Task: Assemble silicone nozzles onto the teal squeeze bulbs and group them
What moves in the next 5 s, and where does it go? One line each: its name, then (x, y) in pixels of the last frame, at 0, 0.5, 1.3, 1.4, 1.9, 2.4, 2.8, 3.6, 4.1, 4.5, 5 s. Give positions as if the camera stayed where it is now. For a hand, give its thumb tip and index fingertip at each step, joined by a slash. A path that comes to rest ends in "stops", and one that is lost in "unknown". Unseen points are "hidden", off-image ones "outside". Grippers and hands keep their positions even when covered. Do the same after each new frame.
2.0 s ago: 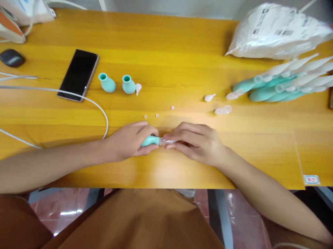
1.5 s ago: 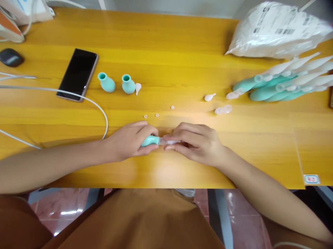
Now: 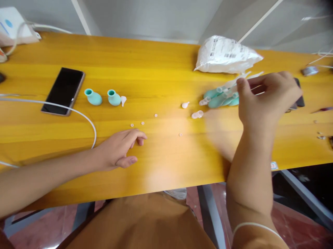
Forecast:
white silicone nozzle tip: (185, 105) (185, 105) (185, 105) (185, 105) (185, 105) (185, 105) (185, 105) (183, 106) (168, 120) (153, 137) (148, 142)
tiny silicone valve: (132, 125) (132, 125) (132, 125) (132, 125) (132, 125) (132, 125) (132, 125) (134, 130) (136, 133) (136, 135) (140, 140)
left hand: (139, 161)/(144, 142) (141, 160)/(145, 142) (142, 158)/(144, 143) (142, 158)/(144, 143) (142, 159)/(144, 143) (139, 151)/(143, 144) (129, 129)/(134, 122) (132, 131)/(135, 128) (138, 137)/(133, 128) (140, 135)/(134, 132) (144, 145)/(132, 139)
right hand: (241, 83)/(241, 90) (240, 82)/(241, 91) (238, 86)/(237, 91) (239, 85)/(237, 90) (241, 82)/(241, 88) (230, 89)/(217, 99) (214, 101)/(200, 108) (186, 105)/(186, 102) (171, 118)/(172, 119) (157, 139)/(159, 136) (151, 145)/(154, 143)

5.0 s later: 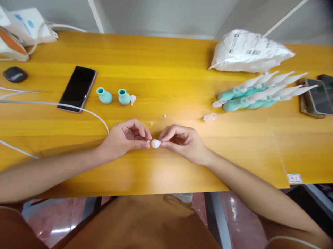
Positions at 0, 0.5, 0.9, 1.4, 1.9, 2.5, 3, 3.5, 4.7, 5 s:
white silicone nozzle tip: (156, 144) (153, 147) (152, 146) (153, 149) (154, 148) (154, 148) (154, 148) (154, 141) (157, 133) (157, 133)
left hand: (153, 147)/(141, 139) (155, 154)/(143, 152) (157, 152)/(142, 147) (155, 157)/(146, 147) (155, 149)/(148, 144) (157, 150)/(147, 145) (155, 151)/(148, 144) (150, 138)/(148, 138) (146, 132)/(153, 128) (145, 130)/(147, 131)
right hand: (160, 147)/(163, 144) (158, 149)/(160, 149) (156, 150)/(159, 148) (155, 151)/(157, 150) (157, 149)/(159, 149) (157, 149)/(158, 148) (157, 149)/(159, 148) (158, 142)/(159, 143) (233, 103)/(218, 103) (206, 117)/(203, 115)

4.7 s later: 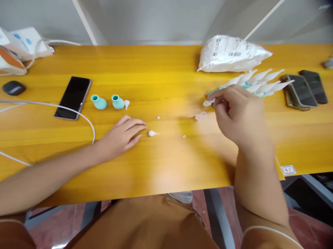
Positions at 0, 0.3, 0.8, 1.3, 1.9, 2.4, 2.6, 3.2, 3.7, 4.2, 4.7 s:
clear plastic nozzle connector: (201, 116) (202, 116) (174, 130) (158, 150) (153, 163) (153, 167) (152, 167) (153, 157) (151, 157) (152, 160) (152, 152)
tiny silicone valve: hidden hidden (140, 134) (145, 153) hidden hidden hidden hidden hidden hidden hidden
left hand: (141, 135)/(148, 130) (140, 132)/(142, 133) (138, 134)/(140, 134) (146, 153)/(142, 153) (145, 169)/(147, 173) (146, 171)/(147, 177) (146, 170)/(146, 176) (147, 161)/(147, 165) (148, 163)/(148, 165) (149, 164)/(150, 164) (145, 153)/(155, 150)
right hand: (219, 101)/(206, 102) (197, 116)/(195, 115) (168, 134)/(164, 132) (158, 156)/(149, 154) (158, 172)/(148, 170) (161, 174)/(147, 172) (157, 172)/(147, 170) (152, 165)/(148, 152) (151, 164)/(147, 152) (150, 168)/(146, 151) (153, 158)/(151, 142)

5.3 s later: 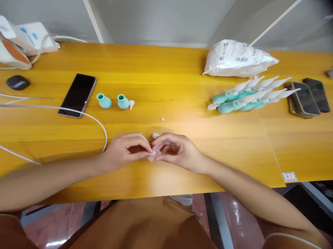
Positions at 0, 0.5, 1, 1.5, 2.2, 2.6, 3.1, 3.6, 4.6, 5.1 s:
white silicone nozzle tip: (156, 136) (156, 136) (156, 136) (156, 136) (156, 136) (155, 137) (150, 145) (144, 140) (147, 145) (149, 142)
clear plastic nozzle connector: (154, 155) (155, 153) (156, 153) (162, 145) (165, 137) (165, 138) (160, 144) (159, 142) (157, 146) (158, 142)
left hand: (154, 155)/(153, 154) (154, 154)/(155, 152) (153, 153)/(156, 152) (151, 151)/(152, 145) (143, 142)/(148, 145) (146, 145)/(152, 146) (147, 147)/(148, 148) (144, 142)/(150, 140) (154, 153)/(145, 146) (151, 148)/(148, 141)
right hand: (156, 162)/(154, 146) (156, 161)/(154, 143) (156, 161)/(155, 143) (163, 152)/(163, 136) (162, 140)/(165, 134) (160, 141)/(163, 133) (157, 150)/(160, 138) (158, 148)/(160, 139) (157, 152)/(156, 146) (159, 147)/(160, 145)

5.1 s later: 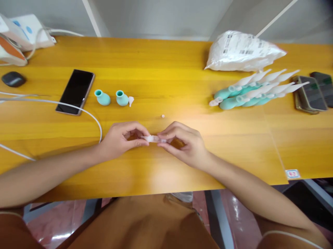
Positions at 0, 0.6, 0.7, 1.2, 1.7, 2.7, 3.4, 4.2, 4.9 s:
white silicone nozzle tip: (149, 139) (149, 141) (149, 141) (149, 143) (149, 144) (149, 147) (148, 148) (162, 139) (164, 138)
clear plastic nozzle connector: (158, 139) (156, 141) (156, 141) (156, 142) (156, 144) (157, 147) (157, 148) hidden hidden
teal squeeze bulb: (122, 98) (122, 98) (122, 98) (122, 98) (122, 98) (122, 98) (122, 98) (122, 98) (129, 108)
left hand: (151, 145)/(147, 138) (152, 144)/(147, 141) (152, 144)/(148, 141) (151, 147)/(141, 149) (150, 148)/(139, 151) (148, 152)/(141, 154) (150, 154)/(142, 153) (130, 121)/(135, 110) (129, 117)/(135, 113)
right hand: (159, 145)/(160, 142) (161, 148)/(158, 149) (161, 148)/(158, 150) (161, 149)/(157, 151) (158, 154)/(158, 149) (157, 156)/(160, 151) (157, 156)/(158, 151) (163, 138)/(160, 135) (165, 139)/(161, 135)

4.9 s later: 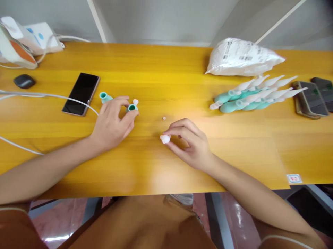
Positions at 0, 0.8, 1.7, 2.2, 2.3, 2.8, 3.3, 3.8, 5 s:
white silicone nozzle tip: (165, 139) (175, 132) (170, 141) (169, 142) (170, 142) (168, 143) hidden hidden (167, 146)
clear plastic nozzle connector: hidden (164, 134) (159, 141) (159, 145) (159, 145) (158, 146) stops
teal squeeze bulb: (132, 110) (143, 138) (143, 141) (142, 144) (142, 144) (142, 144) (142, 144) (142, 145) (142, 147)
left hand: (131, 118)/(137, 115) (139, 143)/(148, 138) (143, 144)/(147, 137) (151, 152)/(151, 140) (151, 152)/(152, 141) (152, 151)/(151, 143) (151, 150)/(151, 143) stops
right hand: (166, 140)/(163, 136) (167, 138)/(166, 134) (164, 145)/(164, 142) (166, 148)/(161, 149) (166, 148)/(161, 149) (167, 148)/(158, 148) (165, 150)/(158, 148) (163, 152)/(158, 148) (160, 155)/(158, 145)

